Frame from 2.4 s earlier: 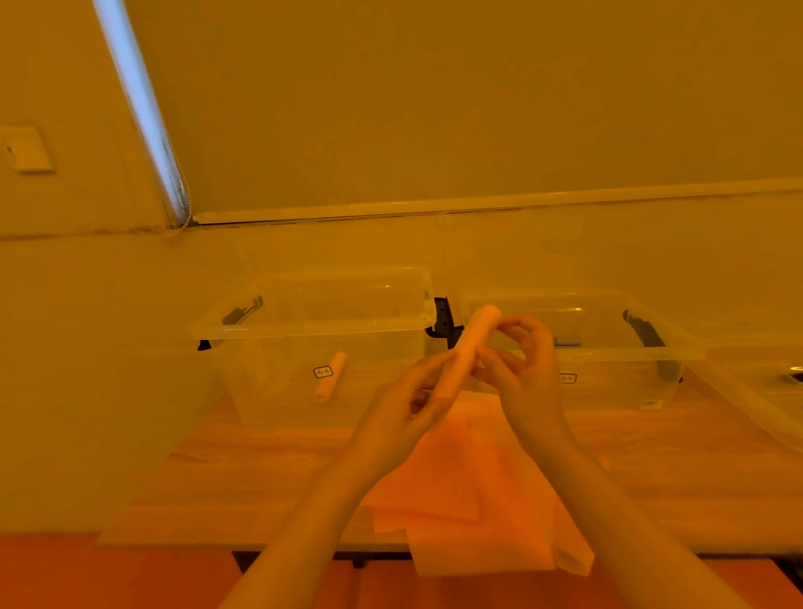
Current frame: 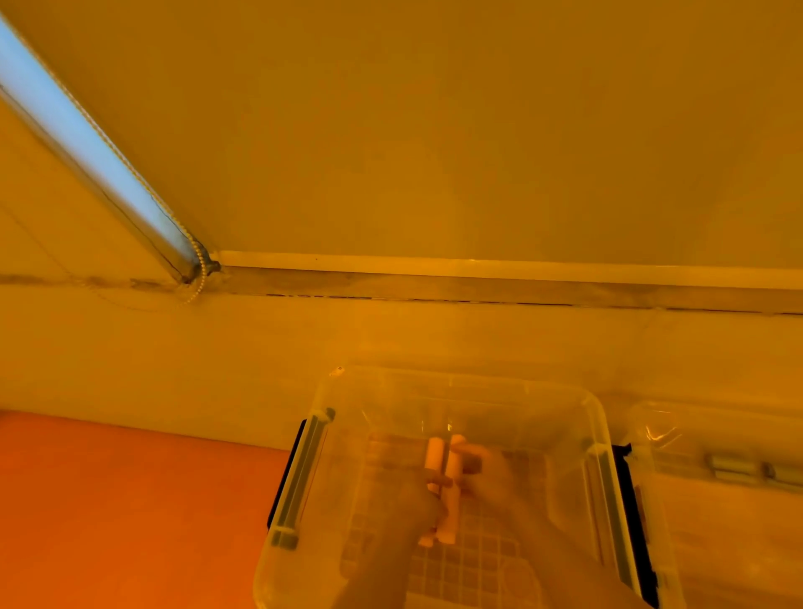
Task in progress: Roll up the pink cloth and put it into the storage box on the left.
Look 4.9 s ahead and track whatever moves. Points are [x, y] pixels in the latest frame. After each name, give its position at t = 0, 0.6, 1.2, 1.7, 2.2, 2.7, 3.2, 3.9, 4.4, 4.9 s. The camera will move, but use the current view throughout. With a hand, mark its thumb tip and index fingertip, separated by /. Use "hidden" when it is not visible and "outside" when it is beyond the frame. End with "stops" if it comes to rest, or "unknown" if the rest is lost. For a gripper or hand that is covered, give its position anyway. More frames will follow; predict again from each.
left hand: [444, 494]/[445, 495] [427, 501]/[436, 492] [433, 466]/[423, 437] [567, 583]/[547, 531] outside outside outside outside outside outside
right hand: [461, 472]/[454, 452] [453, 482]/[451, 450] [481, 460]/[485, 429] outside/[633, 548] outside outside outside outside outside outside

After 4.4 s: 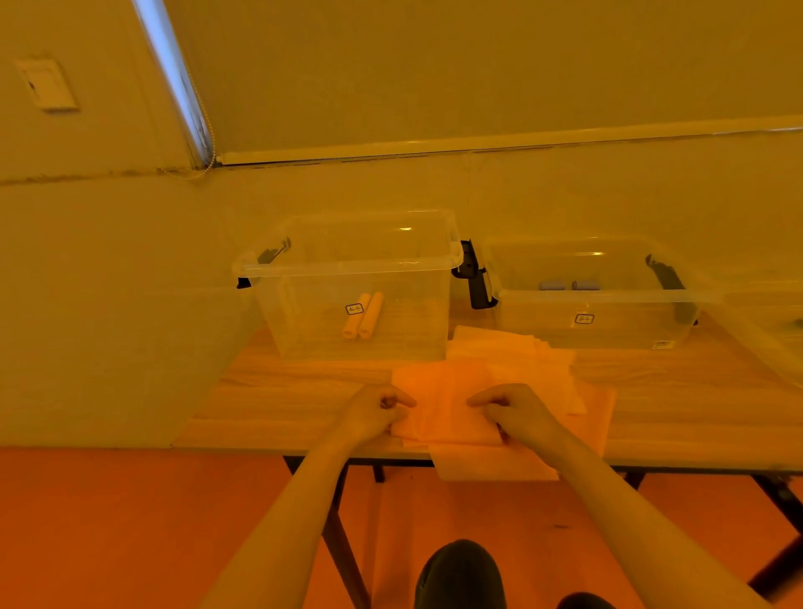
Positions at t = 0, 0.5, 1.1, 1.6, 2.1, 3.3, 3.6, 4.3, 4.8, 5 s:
long pink cloth strip: [444, 402] [433, 389] [446, 384] [454, 383] [447, 391] [415, 242] [409, 236] [402, 322] stops
left hand: [404, 406]/[416, 400] [395, 384]/[399, 374] [416, 391]/[411, 369] [418, 389]/[418, 359] [414, 329]/[418, 318] [374, 135]/[377, 128] [365, 127]/[366, 123] [357, 218]/[359, 209] [363, 312]/[364, 294] [365, 320]/[365, 299]
right hand: [483, 405]/[467, 398] [456, 379]/[451, 348] [466, 366]/[465, 328] [473, 355]/[479, 319] [466, 335]/[465, 301] [431, 136]/[432, 128] [419, 134]/[419, 126] [443, 183]/[444, 179] [449, 292]/[449, 282] [437, 305]/[436, 290]

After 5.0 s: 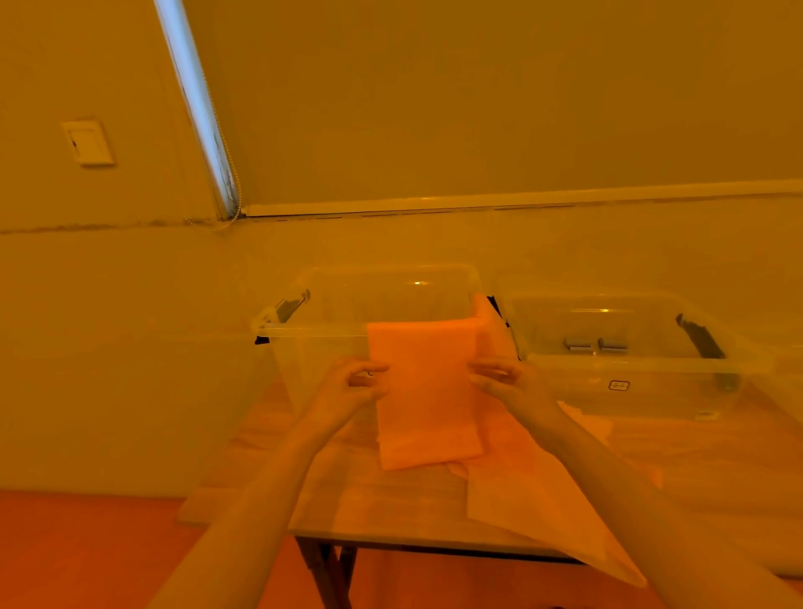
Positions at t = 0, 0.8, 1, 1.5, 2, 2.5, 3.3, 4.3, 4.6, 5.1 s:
long pink cloth strip: [427, 392] [433, 406] [436, 414] [434, 436] [434, 435] [426, 370] [427, 387] [428, 403] [430, 401] [430, 414]
left hand: [389, 387]/[389, 363] [419, 456]/[426, 443] [427, 455]/[438, 440] [405, 399]/[408, 382] [397, 424]/[400, 405] [391, 269]/[391, 256] [382, 293]/[380, 279] [388, 381]/[392, 359] [401, 407]/[406, 389] [407, 427]/[414, 417]
right hand: [467, 374]/[465, 357] [466, 460]/[456, 448] [476, 456]/[466, 441] [467, 408]/[461, 379] [468, 430]/[462, 409] [466, 282]/[463, 263] [462, 272]/[464, 257] [456, 390]/[447, 379] [447, 413]/[439, 402] [451, 454]/[441, 438]

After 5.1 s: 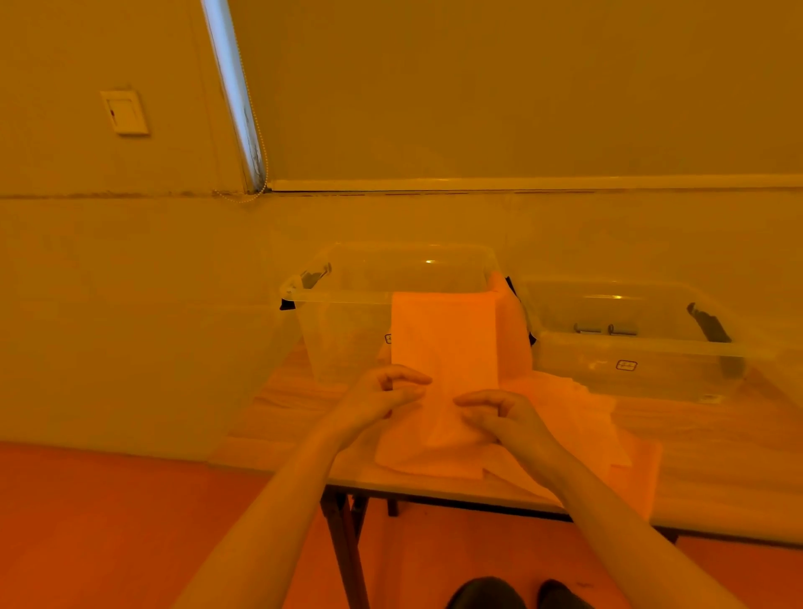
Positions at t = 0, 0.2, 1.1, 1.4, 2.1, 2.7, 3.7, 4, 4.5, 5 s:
long pink cloth strip: [443, 380] [443, 387] [447, 421] [448, 424] [444, 430] [444, 426] [444, 421] stops
left hand: [424, 385]/[431, 377] [424, 406]/[429, 398] [429, 506]/[436, 497] [424, 546]/[427, 536] [403, 596]/[408, 587] outside/[406, 579] [398, 579]/[396, 562] [401, 587]/[409, 573] [407, 586]/[412, 580] [403, 574]/[409, 558]
right hand: [463, 412]/[455, 398] [465, 435]/[457, 423] [482, 530]/[476, 515] [488, 564]/[483, 549] [490, 607]/[479, 591] outside/[479, 590] [501, 592]/[492, 579] [502, 598]/[487, 585] [506, 594]/[497, 582] [508, 591]/[503, 576]

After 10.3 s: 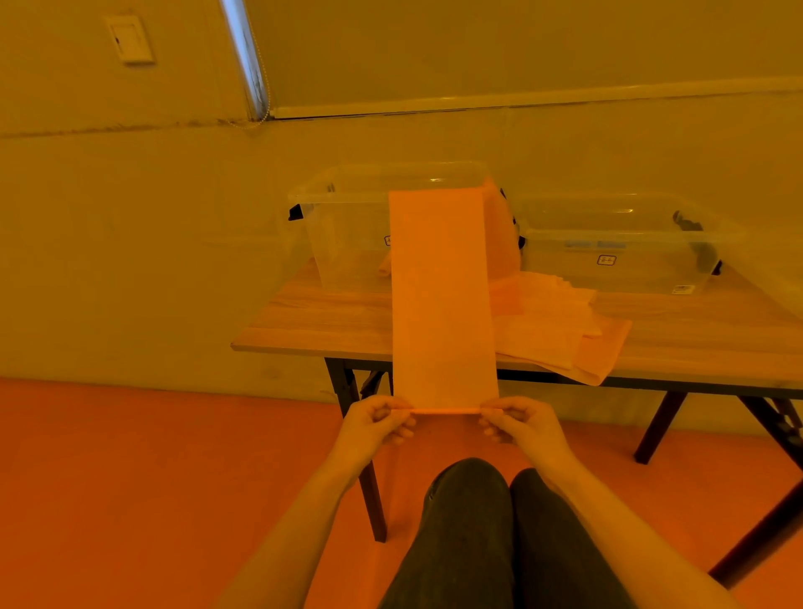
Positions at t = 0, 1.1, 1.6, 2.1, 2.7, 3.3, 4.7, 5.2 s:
left hand: [407, 411]/[412, 405] [409, 404]/[415, 400] [412, 404]/[417, 402] [409, 403]/[416, 395] [416, 406]/[424, 400] [417, 396]/[427, 392] [424, 392]/[430, 388] [426, 389]/[434, 387]
right hand: [485, 413]/[480, 406] [489, 408]/[482, 398] [484, 403]/[479, 400] [478, 405]/[476, 399] [479, 408]/[476, 394] [481, 404]/[476, 392] [481, 400]/[477, 385] [484, 399]/[479, 383]

